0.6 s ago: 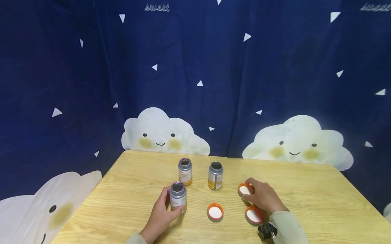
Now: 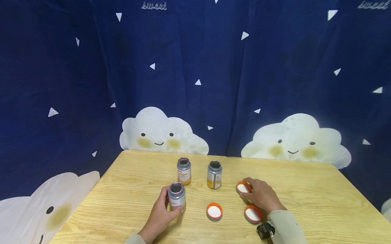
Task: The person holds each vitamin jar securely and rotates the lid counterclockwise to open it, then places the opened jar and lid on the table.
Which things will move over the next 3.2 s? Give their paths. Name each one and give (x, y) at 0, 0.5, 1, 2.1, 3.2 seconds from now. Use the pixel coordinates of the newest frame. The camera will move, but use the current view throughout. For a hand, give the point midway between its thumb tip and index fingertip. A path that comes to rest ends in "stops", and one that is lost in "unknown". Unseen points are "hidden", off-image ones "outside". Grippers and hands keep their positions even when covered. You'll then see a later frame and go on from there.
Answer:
right hand: (243, 188) (244, 187) (247, 187) (255, 184) (256, 184)

